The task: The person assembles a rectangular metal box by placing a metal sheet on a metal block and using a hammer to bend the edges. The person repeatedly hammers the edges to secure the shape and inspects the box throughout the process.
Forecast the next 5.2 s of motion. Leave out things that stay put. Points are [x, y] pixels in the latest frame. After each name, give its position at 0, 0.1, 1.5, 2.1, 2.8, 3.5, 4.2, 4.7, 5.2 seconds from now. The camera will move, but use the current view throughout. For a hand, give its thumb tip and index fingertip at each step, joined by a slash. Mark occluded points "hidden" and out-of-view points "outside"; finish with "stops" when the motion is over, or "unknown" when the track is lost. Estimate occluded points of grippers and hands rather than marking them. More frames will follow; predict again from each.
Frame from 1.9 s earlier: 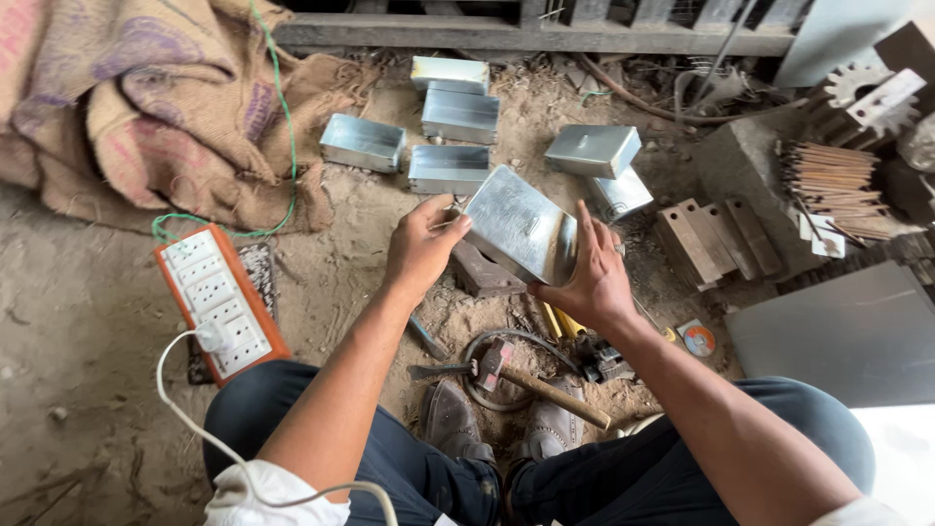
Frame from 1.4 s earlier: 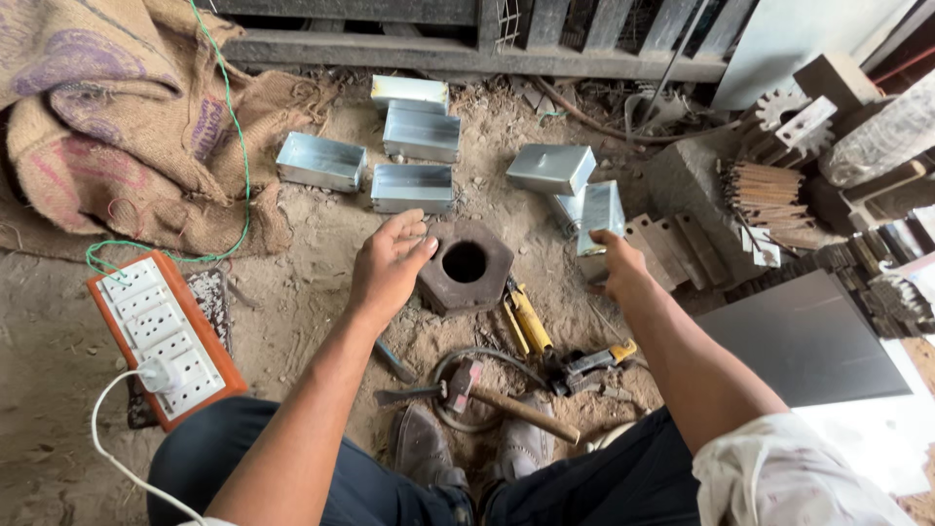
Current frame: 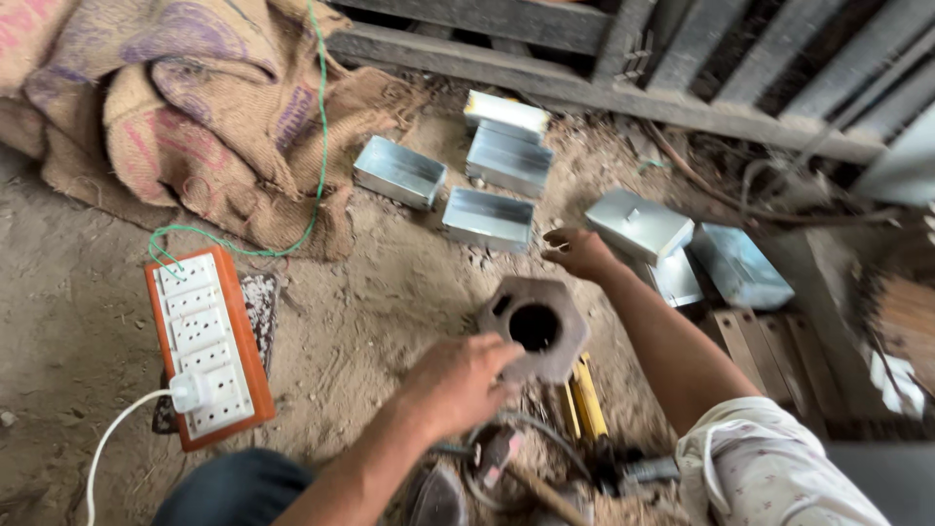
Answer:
galvanized metal box: [488, 219] [488, 219] [564, 318] [542, 325] [548, 332] [548, 350] [542, 341] [531, 328] [535, 320]
wooden-handled hammer: [526, 476] [526, 476] [526, 476] [526, 476] [526, 476] [526, 476] [526, 476] [530, 463] [673, 427]
left hand: [515, 392]/[516, 352] [508, 402]/[513, 364] [503, 365]/[499, 323] [515, 419]/[512, 333] [557, 411]/[511, 311] [527, 378]/[529, 313] [542, 350]/[538, 301] [516, 328]/[511, 285] [519, 338]/[534, 296]
right hand: [543, 257]/[546, 236] [530, 261]/[528, 231] [613, 362]/[570, 372] [569, 371]/[572, 397] [645, 356]/[550, 365] [706, 373]/[583, 362] [532, 447]/[551, 436] [526, 461]/[538, 468] [647, 417]/[650, 437]

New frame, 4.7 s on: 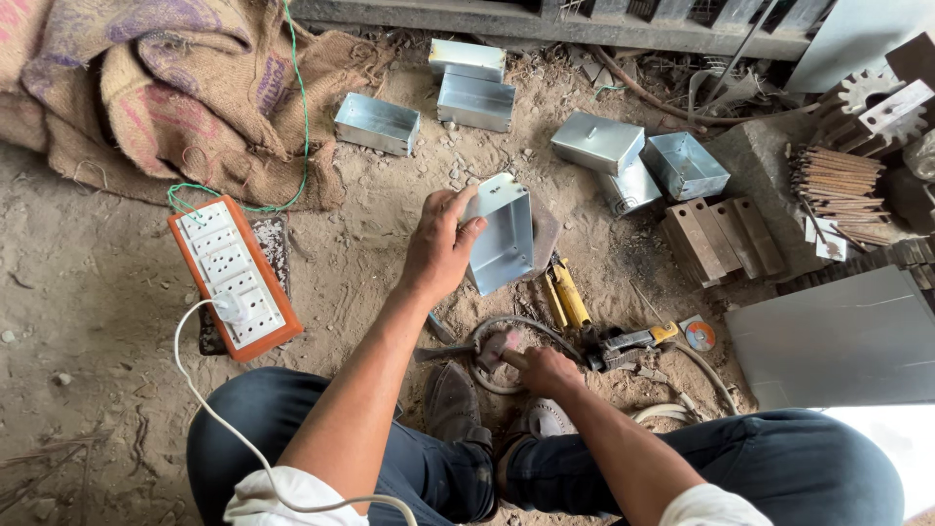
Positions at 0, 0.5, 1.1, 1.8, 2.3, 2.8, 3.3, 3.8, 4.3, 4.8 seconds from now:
wooden-handled hammer: [517, 358] [611, 265] [606, 236] [618, 227] [595, 241] [593, 241] [586, 279] [583, 282] stops
left hand: [481, 223]/[472, 188] [484, 229]/[491, 192] [496, 220]/[468, 179] [505, 221]/[488, 186] [506, 223]/[490, 187] [508, 227]/[496, 196] [506, 225]/[491, 188] stops
right hand: [515, 362]/[527, 369] [598, 277]/[605, 296] [593, 258]/[591, 273] [596, 251]/[592, 245] [577, 260]/[578, 261] [577, 258]/[583, 263] [566, 296]/[578, 315] [561, 306]/[580, 318] [555, 311]/[580, 321] [558, 314]/[580, 315]

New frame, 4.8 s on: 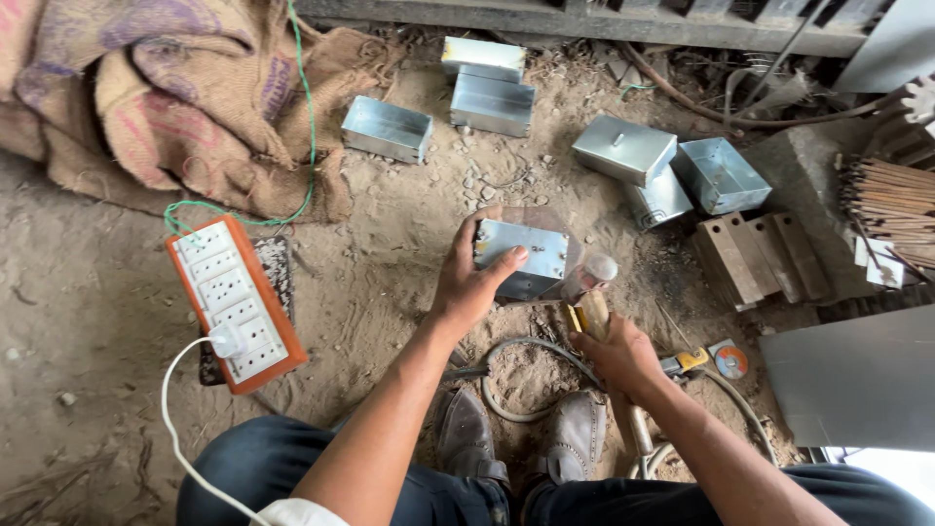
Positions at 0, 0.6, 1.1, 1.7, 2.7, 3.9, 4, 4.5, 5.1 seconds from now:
right hand: [574, 338]/[598, 338] [574, 339]/[599, 340] [574, 339]/[601, 340] [570, 341]/[596, 341] [572, 336]/[598, 337] [574, 337]/[602, 335] [574, 336]/[602, 336] [575, 337]/[603, 338] [582, 355]/[575, 344]

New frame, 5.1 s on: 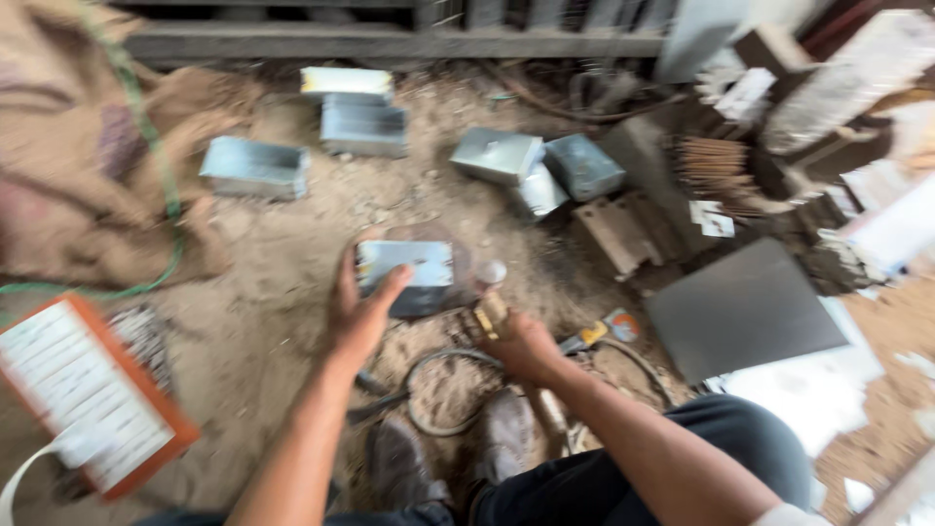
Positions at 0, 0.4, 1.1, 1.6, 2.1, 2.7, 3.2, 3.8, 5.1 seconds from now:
galvanized metal box: [406, 275] [396, 275] [397, 276] [403, 276] [401, 274] [408, 269] [407, 267] [413, 266] [369, 264]
wooden-handled hammer: [494, 311] [493, 309] [501, 309] [501, 309] [500, 309] [496, 308] [490, 303] [486, 358] [483, 359]
left hand: [403, 269]/[374, 232] [396, 269]/[371, 235] [395, 268]/[371, 235] [400, 269]/[376, 234] [398, 269]/[374, 232] [404, 265]/[381, 232] [403, 263]/[369, 227] [408, 263]/[377, 229] [360, 252]/[321, 233]
right hand: [489, 353]/[481, 344] [474, 341]/[500, 334] [483, 346]/[503, 336] [479, 343]/[501, 329] [479, 343]/[498, 339] [489, 353]/[494, 327] [478, 334]/[497, 323] [473, 379]/[493, 386] [474, 365]/[475, 377]

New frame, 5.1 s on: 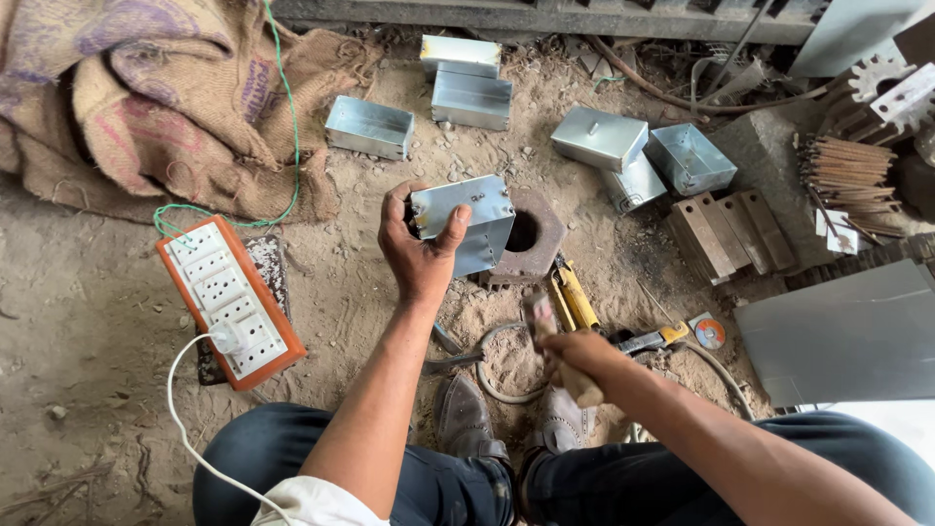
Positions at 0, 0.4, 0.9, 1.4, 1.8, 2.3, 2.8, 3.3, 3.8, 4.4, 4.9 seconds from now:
galvanized metal box: [467, 224] [493, 224] [515, 229] [514, 234] [513, 225] stops
wooden-handled hammer: [555, 339] [623, 259] [651, 260] [663, 251] [627, 255] [610, 259] [609, 253] [593, 251] [601, 232] [612, 226] [629, 230]
left hand: [463, 210]/[426, 188] [498, 213]/[461, 189] [518, 216]/[491, 197] [509, 214]/[495, 173] [508, 205]/[495, 163] [509, 204]/[497, 168] [512, 203]/[495, 168] [513, 201]/[492, 164] [516, 205]/[499, 171] stops
right hand: [546, 342]/[544, 355] [617, 273]/[611, 271] [619, 289]/[628, 298] [642, 271]/[648, 298] [621, 257]/[608, 290] [606, 260]/[597, 290] [600, 251]/[597, 285] [586, 252]/[586, 288] [601, 235]/[601, 276] [607, 230]/[600, 264] [627, 236]/[612, 269]

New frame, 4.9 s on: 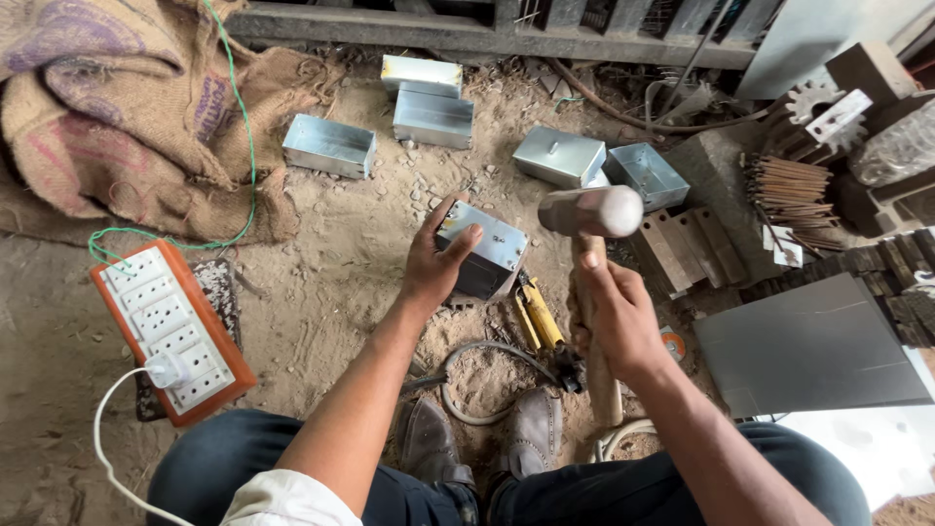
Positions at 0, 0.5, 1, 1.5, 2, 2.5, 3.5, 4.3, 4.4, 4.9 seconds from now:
galvanized metal box: [482, 250] [481, 250] [478, 250] [512, 242] [531, 232] [520, 231] [451, 248] stops
wooden-handled hammer: [590, 253] [569, 280] [549, 279] [560, 266] [537, 275] [531, 261] [564, 257] [536, 301] [535, 295] [544, 277]
left hand: [476, 233]/[463, 196] [474, 230]/[464, 195] [483, 269]/[454, 205] [481, 249]/[464, 226] [491, 248]/[479, 243] [492, 252]/[478, 240] [456, 234]/[475, 217] [446, 257]/[467, 232] [450, 256]/[468, 229] [451, 261]/[475, 228]
right hand: [588, 259]/[576, 291] [561, 279]/[559, 310] [542, 282]/[548, 318] [558, 271]/[556, 305] [531, 282]/[526, 297] [527, 265]/[530, 299] [568, 257]/[554, 289] [527, 294]/[538, 329] [531, 299]/[534, 324] [542, 277]/[546, 314]

